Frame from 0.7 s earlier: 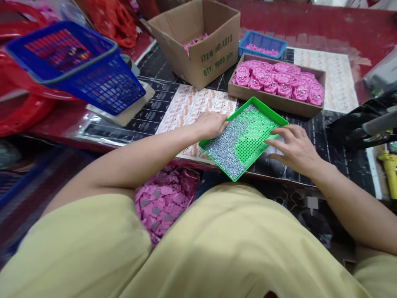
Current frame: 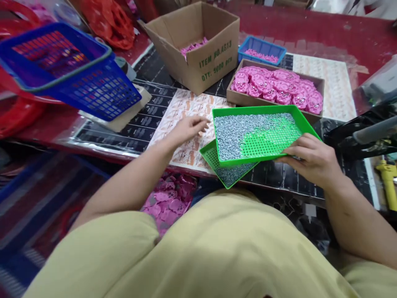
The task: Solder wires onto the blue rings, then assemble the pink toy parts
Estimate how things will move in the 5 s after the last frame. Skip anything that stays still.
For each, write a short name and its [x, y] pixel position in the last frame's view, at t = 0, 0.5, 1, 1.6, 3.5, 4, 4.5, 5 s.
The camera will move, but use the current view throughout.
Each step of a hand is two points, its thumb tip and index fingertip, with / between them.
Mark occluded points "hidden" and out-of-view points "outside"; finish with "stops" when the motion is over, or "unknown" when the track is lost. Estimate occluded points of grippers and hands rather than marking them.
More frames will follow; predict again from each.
dark green perforated tray: [264, 135] [263, 121] [262, 112] [272, 129] hidden [283, 149] [270, 147] [270, 147]
light green perforated tray: [225, 168] [231, 166] [185, 129] [192, 126] [186, 132] [195, 133] [194, 136] [197, 139]
left hand: [208, 123]/[209, 126] [211, 146]/[214, 148] [174, 112]/[178, 112] [229, 141]/[228, 132] [155, 135]/[155, 126] [156, 111]/[156, 124] [154, 105]/[147, 120] [159, 99]/[161, 111]
right hand: [281, 164]/[284, 163] [270, 159]/[272, 160] [265, 151]/[269, 154] [268, 158]/[266, 159] unknown

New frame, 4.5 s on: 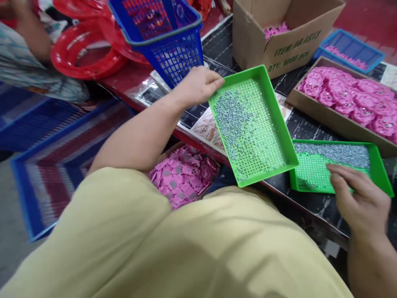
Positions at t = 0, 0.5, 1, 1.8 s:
light green perforated tray: [253, 126] [257, 130] [246, 127] [240, 125]
left hand: [226, 82]/[215, 96] [231, 78]/[227, 90] [228, 80]/[223, 90] [224, 91]/[222, 97]
right hand: [328, 173]/[325, 164] [280, 143]/[276, 134] [274, 134]/[268, 130] [266, 135]/[262, 134]

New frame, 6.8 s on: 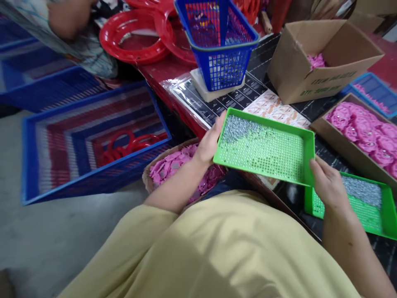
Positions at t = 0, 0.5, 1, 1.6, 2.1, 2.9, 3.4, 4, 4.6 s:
dark green perforated tray: [357, 204] [357, 204] [357, 204] [357, 204] [357, 204] [357, 204] [357, 204] [369, 201] [335, 204]
light green perforated tray: [265, 147] [261, 142] [267, 142] [266, 145] [270, 145] [269, 137] [285, 120] [278, 115] [283, 135]
left hand: [215, 112]/[230, 107] [214, 105]/[230, 98] [220, 114]/[234, 106] [223, 113]/[234, 105] [223, 110]/[232, 102] [215, 126]/[220, 93] [241, 133]/[234, 136] [247, 117]/[245, 119] [276, 117]/[279, 120]
right hand: [307, 157]/[298, 151] [308, 156]/[300, 150] [310, 160]/[302, 153] [310, 162]/[302, 155] [309, 163]/[299, 153] [317, 166]/[312, 150] [316, 149]/[317, 137] [315, 176]/[315, 164] [342, 228]/[342, 232]

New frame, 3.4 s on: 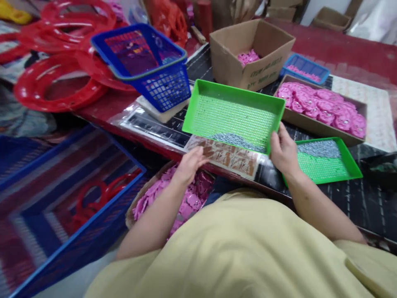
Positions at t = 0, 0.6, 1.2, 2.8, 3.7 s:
dark green perforated tray: [323, 161] [327, 158] [311, 170] [318, 134] [318, 134]
light green perforated tray: [234, 117] [229, 114] [244, 129] [255, 115] [255, 115]
small blue tray of pink pins: [305, 70] [305, 70] [305, 70] hidden [319, 42]
printed cardboard box with pink parts: [251, 55] [251, 55] [251, 55] [250, 47] [222, 39]
left hand: [202, 143]/[200, 146] [208, 123]/[207, 126] [235, 114]/[240, 115] [249, 67]/[243, 54] [258, 73]/[262, 51]
right hand: [271, 132]/[271, 120] [280, 154]/[278, 144] [321, 188]/[323, 192] unknown

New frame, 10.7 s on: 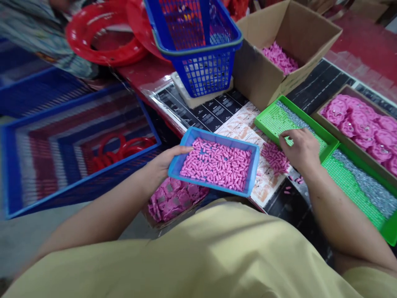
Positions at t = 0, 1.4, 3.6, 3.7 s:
small blue tray of pink pins: hidden [130, 113] [142, 66] [142, 66]
blue mesh basket: [194, 43] [195, 40] [213, 65] [207, 56]
right hand: [278, 137]/[277, 137] [212, 73]/[203, 50] unknown

